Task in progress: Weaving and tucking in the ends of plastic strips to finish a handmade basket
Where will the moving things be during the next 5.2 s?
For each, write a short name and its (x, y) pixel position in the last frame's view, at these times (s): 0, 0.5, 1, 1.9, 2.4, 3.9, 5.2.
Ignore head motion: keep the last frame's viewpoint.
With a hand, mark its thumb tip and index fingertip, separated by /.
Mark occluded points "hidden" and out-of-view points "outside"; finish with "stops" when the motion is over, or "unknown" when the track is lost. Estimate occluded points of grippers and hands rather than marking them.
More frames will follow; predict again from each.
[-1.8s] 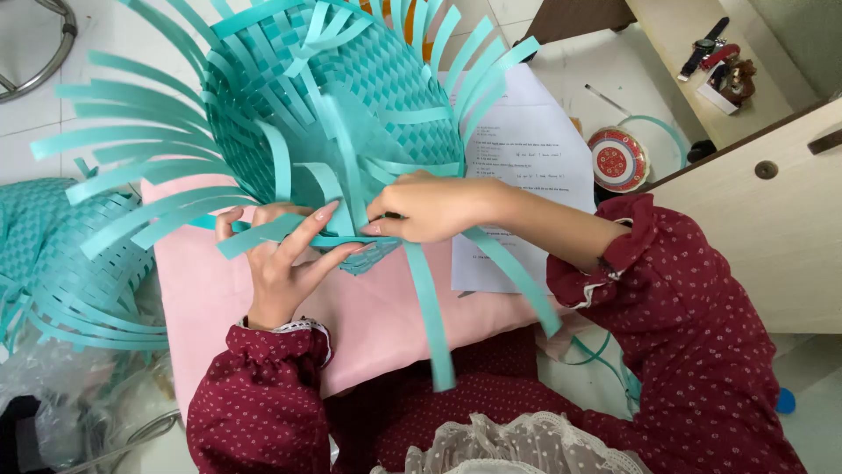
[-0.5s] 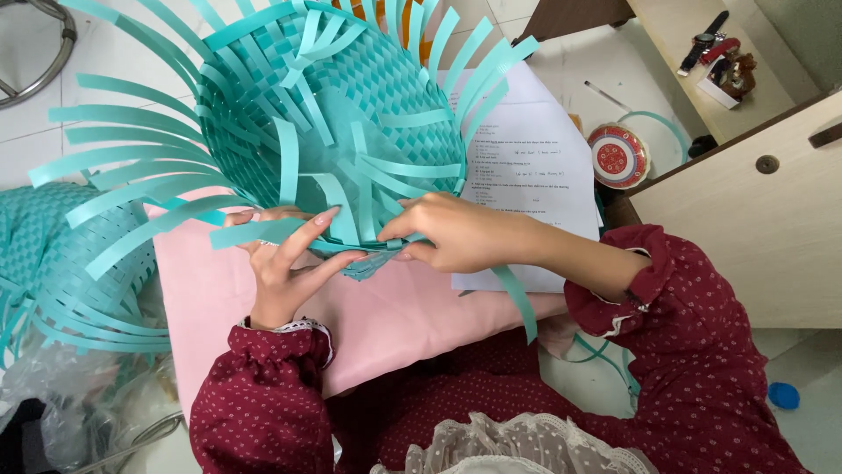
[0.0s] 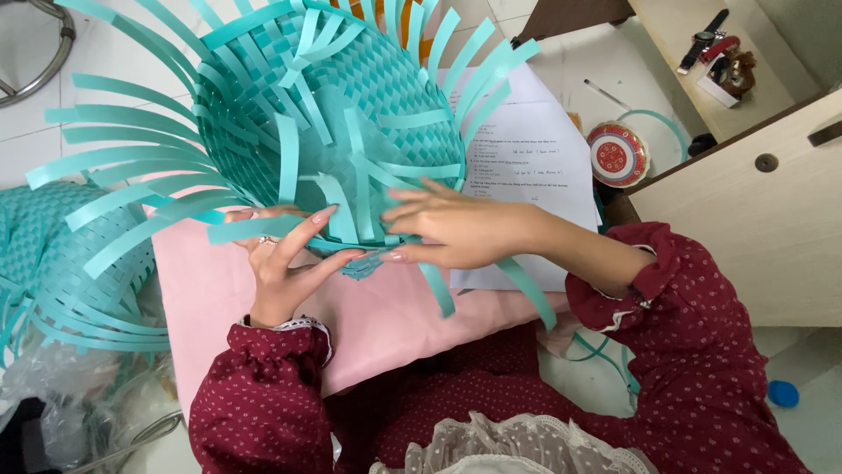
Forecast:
left hand: (357, 247)/(328, 217) (362, 244)/(326, 210) (356, 235)/(322, 205) (361, 242)/(326, 209) (359, 243)/(325, 210) (361, 243)/(329, 212) (359, 221)/(318, 203)
right hand: (387, 265)/(388, 244) (389, 246)/(383, 239) (388, 212)/(385, 231) (389, 255)/(386, 231) (378, 259)/(381, 217) (401, 239)/(382, 195) (556, 277)/(541, 239)

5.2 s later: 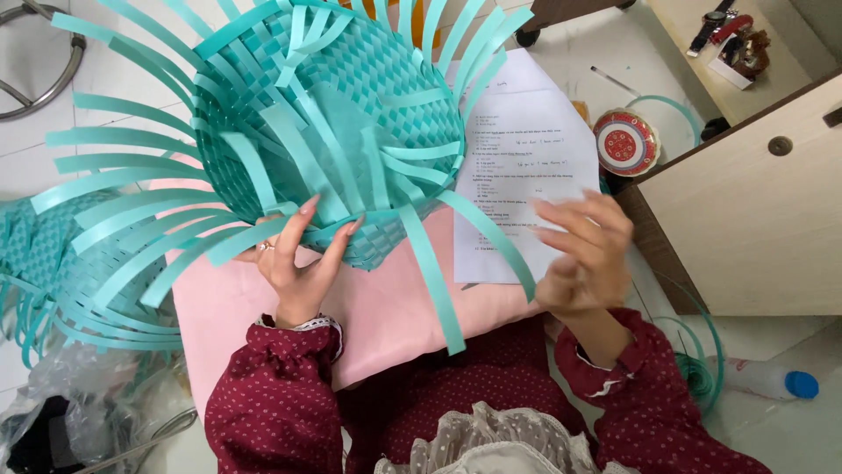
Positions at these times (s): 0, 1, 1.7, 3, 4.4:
left hand: (355, 219)/(312, 203) (359, 227)/(338, 221) (226, 253)/(259, 255) (379, 227)/(374, 222) (361, 243)/(368, 232)
right hand: (549, 271)/(535, 233) (387, 220)/(376, 204) (384, 228)/(372, 214) (403, 218)/(390, 228) (408, 215)/(396, 223)

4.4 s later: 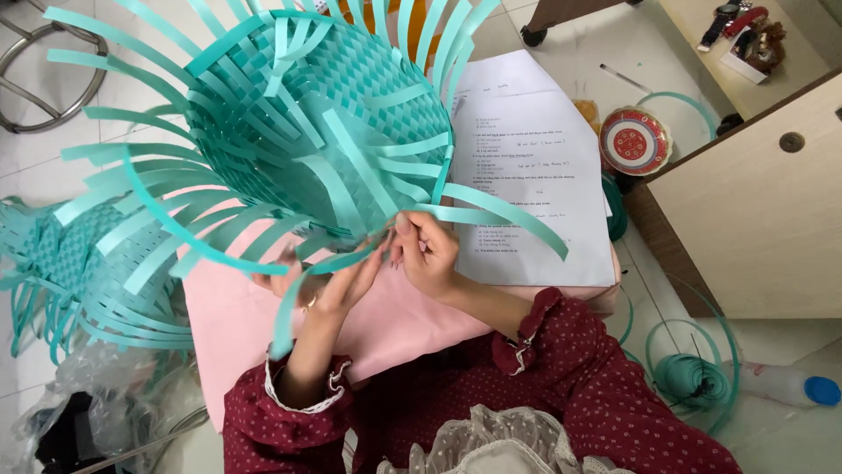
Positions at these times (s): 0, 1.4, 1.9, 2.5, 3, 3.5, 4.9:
left hand: (360, 246)/(367, 235) (343, 232)/(323, 234) (343, 227)/(324, 234) (374, 222)/(324, 233) (342, 217)/(325, 226) (348, 256)/(349, 250) (319, 215)/(341, 190)
right hand: (402, 218)/(391, 226) (372, 239)/(373, 205) (422, 215)/(415, 201) (420, 214)/(423, 194) (366, 234)/(345, 211) (359, 234)/(344, 212) (361, 232)/(351, 232)

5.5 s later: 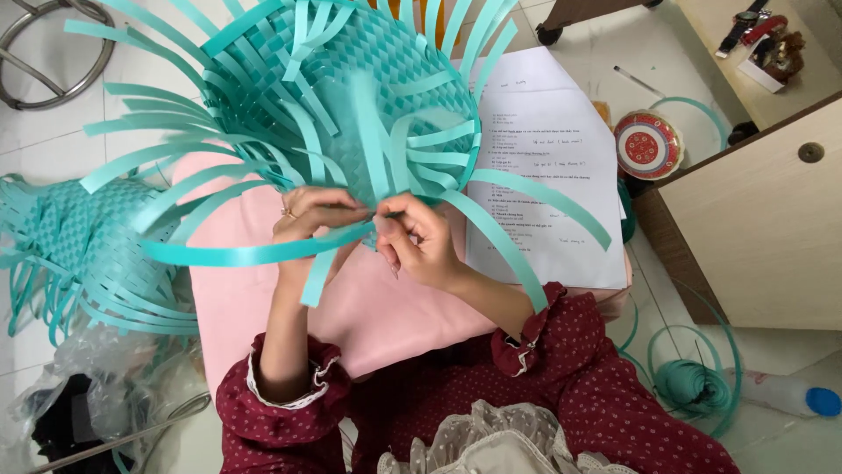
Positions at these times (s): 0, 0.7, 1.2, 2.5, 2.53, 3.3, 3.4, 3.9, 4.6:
left hand: (370, 233)/(363, 218) (349, 223)/(350, 218) (339, 221)/(334, 213) (374, 180)/(369, 167) (375, 185)/(372, 170) (369, 244)/(360, 219) (361, 273)/(336, 208) (373, 269)/(352, 237) (281, 220)/(280, 218)
right hand: (384, 219)/(376, 219) (367, 237)/(367, 209) (394, 202)/(384, 208) (382, 216)/(375, 217) (382, 216)/(375, 217) (380, 208)/(374, 203) (380, 207)/(376, 201) (379, 202)/(378, 201) (377, 222)/(376, 194)

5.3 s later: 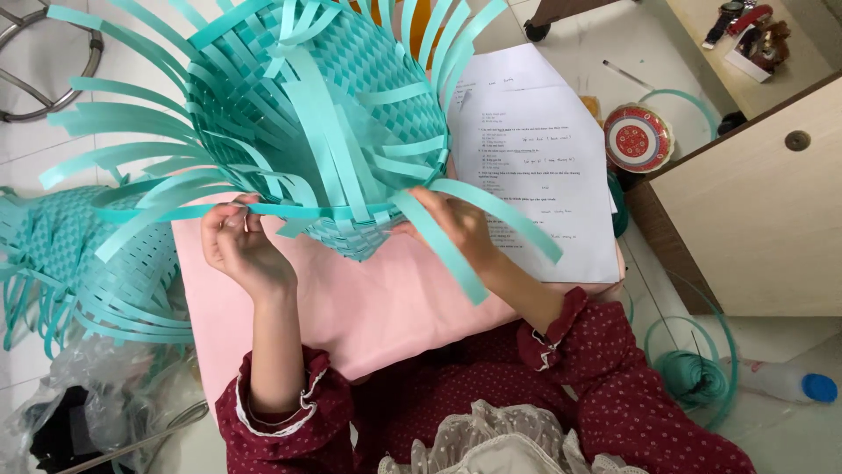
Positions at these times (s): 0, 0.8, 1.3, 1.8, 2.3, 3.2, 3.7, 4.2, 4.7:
teal woven plastic basket: (318, 121) (319, 121) (318, 117) (306, 124) (304, 124) (303, 125) (303, 126) (299, 128) (307, 127)
left hand: (236, 220)/(236, 214) (247, 235)/(229, 228) (381, 222)/(348, 195) (361, 229)/(309, 218) (362, 230)/(309, 206) (367, 232)/(338, 200) (372, 230)/(302, 186) (361, 227)/(352, 224) (352, 221)/(357, 222)
right hand: (407, 218)/(415, 192) (418, 210)/(408, 196) (410, 212)/(396, 191) (431, 232)/(438, 215) (341, 180)/(346, 164) (353, 213)/(348, 212) (410, 225)/(361, 217) (358, 180)/(381, 201) (506, 149)/(476, 155)

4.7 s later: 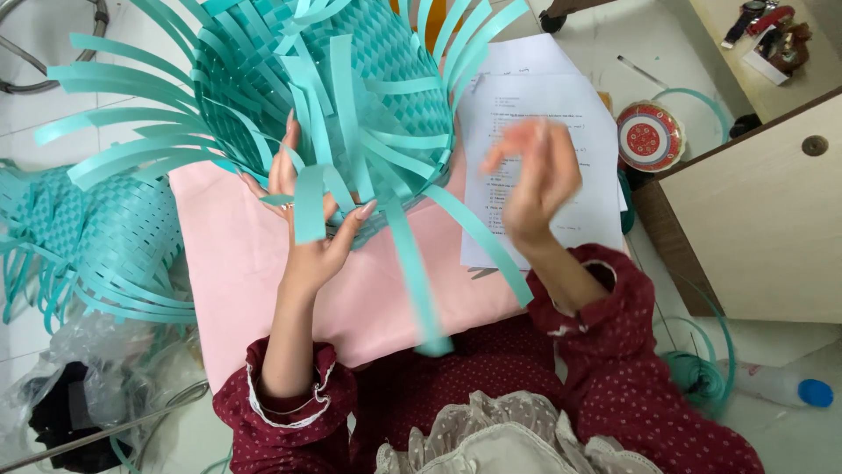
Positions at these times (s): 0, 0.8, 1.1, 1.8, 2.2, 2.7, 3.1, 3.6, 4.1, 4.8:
left hand: (367, 205)/(371, 206) (334, 212)/(361, 183) (325, 225)/(361, 180) (376, 221)/(355, 195) (352, 211)/(332, 222) (367, 208)/(347, 188) (371, 192)/(345, 179) (356, 190)/(327, 191) (347, 188)/(320, 200) (372, 207)/(329, 171)
right hand: (534, 136)/(501, 141) (502, 119)/(485, 111) (462, 156)/(456, 128) (447, 182)/(429, 153) (433, 207)/(436, 173) (389, 179)/(407, 174) (386, 178)/(391, 153) (380, 191)/(377, 187) (385, 203)/(363, 150) (361, 190)/(355, 153)

